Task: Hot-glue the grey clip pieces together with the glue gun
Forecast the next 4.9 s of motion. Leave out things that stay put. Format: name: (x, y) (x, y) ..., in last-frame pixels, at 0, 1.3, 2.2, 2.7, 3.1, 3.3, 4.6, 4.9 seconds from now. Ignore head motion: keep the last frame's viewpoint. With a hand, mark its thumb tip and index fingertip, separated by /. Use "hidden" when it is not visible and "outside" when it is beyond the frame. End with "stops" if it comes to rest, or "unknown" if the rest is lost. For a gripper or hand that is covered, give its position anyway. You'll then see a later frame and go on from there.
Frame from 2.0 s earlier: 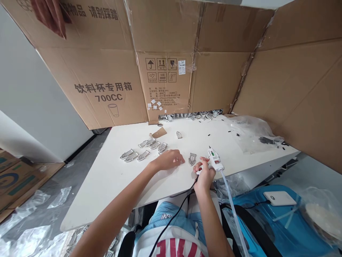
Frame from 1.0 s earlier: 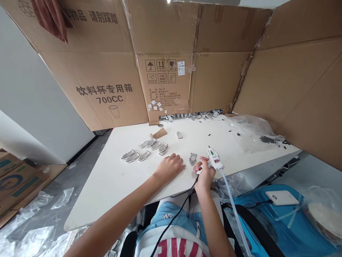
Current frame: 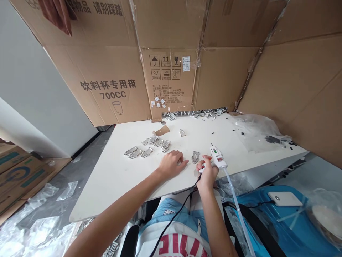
left hand: (187, 161)/(182, 164) (189, 136)/(193, 148) (189, 135)/(190, 150) (190, 146)/(190, 148) (196, 153)/(193, 146) (198, 151)/(194, 146) (199, 155)/(198, 153) (199, 156)/(198, 152)

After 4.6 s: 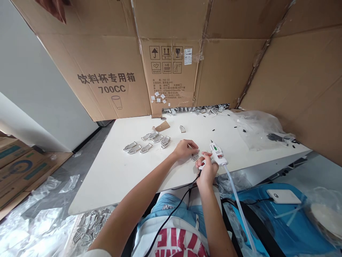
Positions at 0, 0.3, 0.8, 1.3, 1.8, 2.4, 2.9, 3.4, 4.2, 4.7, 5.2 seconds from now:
white hot glue gun: (217, 153) (217, 154) (217, 153) (214, 153) (213, 152) (203, 150) (199, 150) stops
grey clip piece: (195, 156) (195, 156) (195, 154) (196, 154) (193, 148) (182, 140) (182, 140) (182, 141) (181, 140) stops
left hand: (199, 151)/(198, 150) (198, 153)/(197, 149) (199, 156)/(197, 153) (199, 157)/(199, 154) (193, 149)/(189, 144) (187, 141)/(183, 141) (185, 143)/(184, 143) (188, 144)/(184, 143) (187, 144)/(184, 143) (185, 142)/(182, 142) (183, 143)/(181, 141)
right hand: (204, 153)/(206, 155) (204, 153)/(206, 156) (203, 153)/(206, 155) (201, 152)/(205, 155) (201, 152)/(203, 154) (196, 152)/(191, 156) (193, 153)/(189, 159) (192, 153)/(189, 159) (191, 155)/(194, 161) (190, 152)/(188, 158) (189, 152)/(189, 157)

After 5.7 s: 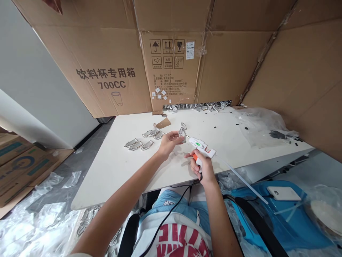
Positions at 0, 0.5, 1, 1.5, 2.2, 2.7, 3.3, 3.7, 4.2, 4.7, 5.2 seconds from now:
grey clip piece: (182, 133) (179, 134) (181, 136) (182, 139) (182, 140) (183, 140) (182, 140) (181, 138) (180, 137) (147, 120) (135, 139)
left hand: (186, 137)/(182, 135) (185, 136)/(183, 135) (185, 136)/(181, 134) (186, 138)/(182, 136) (186, 139)/(182, 137) (186, 139)/(182, 137) (186, 139)/(182, 137) (186, 137)/(181, 137) (184, 137)/(180, 137) (149, 122)/(148, 120) (139, 138)/(137, 137)
right hand: (195, 150)/(192, 156) (196, 150)/(194, 155) (194, 151)/(192, 156) (193, 151)/(191, 157) (191, 153)/(192, 159) (191, 154)/(193, 159) (191, 155)/(193, 160) (191, 152)/(190, 157) (188, 152)/(189, 155) (191, 152)/(191, 154) (192, 150)/(192, 155)

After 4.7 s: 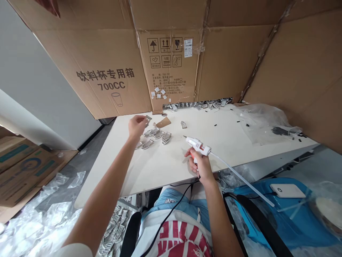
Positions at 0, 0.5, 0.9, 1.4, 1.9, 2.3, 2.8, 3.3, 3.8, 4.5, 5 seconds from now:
white hot glue gun: (198, 146) (199, 146) (198, 146) (205, 146) (209, 146) (209, 146) (201, 147) (199, 148) stops
grey clip piece: (147, 119) (136, 138) (135, 142) (133, 142) stops
grey clip piece: (184, 124) (184, 124) (184, 124) (184, 124) (185, 127) (185, 129) (182, 135) (183, 136) (183, 135) (181, 136) (179, 134)
left hand: (148, 122)/(148, 119) (139, 137)/(138, 136) (140, 142)/(139, 142) (155, 128)/(156, 127) (187, 126)/(180, 119) (185, 133)/(185, 128) (183, 140)/(182, 135) (186, 140)/(183, 136) (186, 140)/(183, 136) (181, 138)/(183, 135) (181, 136)/(180, 133)
right hand: (190, 150)/(191, 153) (191, 149)/(192, 153) (190, 149)/(190, 154) (193, 149)/(196, 153) (199, 146)/(197, 152) (198, 147)/(197, 152) (192, 149)/(193, 154) (189, 151)/(190, 158) (189, 152)/(191, 158) (188, 149)/(189, 153) (188, 149)/(189, 152)

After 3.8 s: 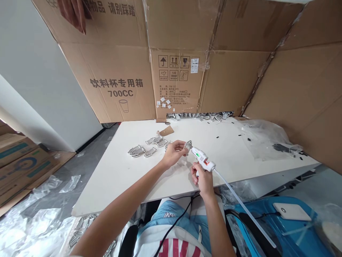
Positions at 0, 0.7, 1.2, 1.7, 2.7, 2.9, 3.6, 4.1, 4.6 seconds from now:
grey clip piece: (188, 146) (185, 146) (184, 144) (182, 141) (186, 148) (186, 149) (186, 149) (187, 148) (184, 147)
right hand: (193, 163)/(195, 169) (192, 160)/(193, 164) (192, 159)/(193, 162) (195, 160)/(195, 165) (194, 161)/(191, 167) (194, 161)/(192, 166) (193, 162)/(193, 169) (193, 162)/(193, 168) (192, 160)/(193, 163)

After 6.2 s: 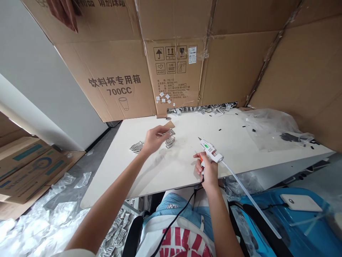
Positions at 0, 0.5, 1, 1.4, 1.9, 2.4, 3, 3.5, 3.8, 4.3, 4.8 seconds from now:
grey clip piece: (170, 133) (148, 142) (148, 144) hidden hidden hidden hidden hidden hidden hidden hidden
left hand: (171, 134)/(170, 132) (152, 143)/(152, 142) (152, 144)/(153, 144) (152, 143)/(153, 144) (155, 141)/(156, 141) (157, 145)/(159, 147) (158, 137)/(159, 139) (149, 138)/(149, 140) (151, 142)/(150, 144) stops

